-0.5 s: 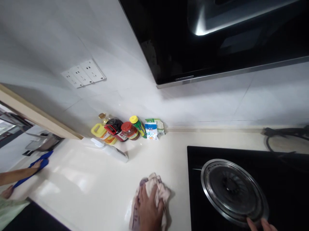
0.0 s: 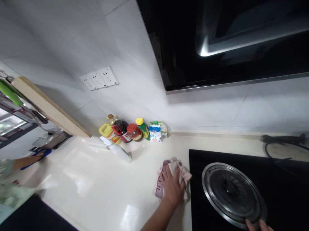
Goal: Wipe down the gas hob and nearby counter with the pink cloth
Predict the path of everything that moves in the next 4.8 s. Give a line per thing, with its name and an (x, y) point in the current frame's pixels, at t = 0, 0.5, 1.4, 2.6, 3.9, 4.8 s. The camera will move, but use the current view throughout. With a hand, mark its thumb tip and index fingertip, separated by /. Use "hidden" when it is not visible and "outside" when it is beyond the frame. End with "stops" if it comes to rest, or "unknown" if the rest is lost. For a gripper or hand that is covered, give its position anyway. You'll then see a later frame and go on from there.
pink cloth with purple pattern: (173, 180) (177, 195) (188, 163) (203, 174) (181, 150) (220, 159)
left hand: (182, 182)/(178, 171) (155, 198)/(154, 186) (151, 199)/(150, 188) stops

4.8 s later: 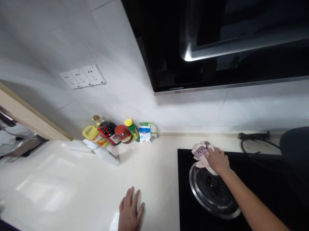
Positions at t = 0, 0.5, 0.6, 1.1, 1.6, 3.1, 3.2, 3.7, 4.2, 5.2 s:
pink cloth with purple pattern: (205, 157) (181, 170) (183, 169) (215, 162) (231, 177) hidden (217, 223) (237, 200) (223, 168) (195, 206)
right hand: (205, 153)/(208, 151) (181, 168)/(178, 163) (183, 166)/(180, 161) (214, 157)/(216, 154) (232, 171)/(233, 169) unknown

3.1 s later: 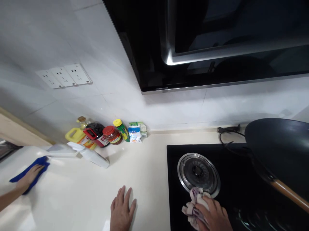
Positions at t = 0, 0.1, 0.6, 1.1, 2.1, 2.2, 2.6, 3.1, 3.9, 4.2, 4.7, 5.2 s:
pink cloth with purple pattern: hidden (201, 206) (217, 184) (205, 159) (183, 195) (187, 202) (178, 192) (220, 202) (183, 217) (174, 209) (218, 202) (217, 225)

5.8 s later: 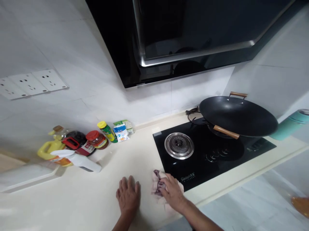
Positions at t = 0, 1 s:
pink cloth with purple pattern: (165, 187) (183, 174)
right hand: (162, 188)/(159, 184) (182, 181)/(178, 173)

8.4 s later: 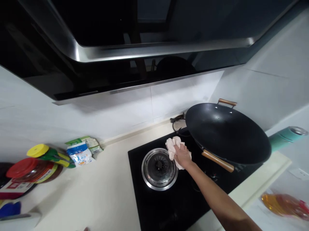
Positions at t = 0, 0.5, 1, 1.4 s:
pink cloth with purple pattern: (177, 151) (142, 149) (137, 186) (152, 207)
right hand: (176, 155)/(174, 146) (139, 156)/(138, 144) (131, 208)/(127, 188) outside/(150, 207)

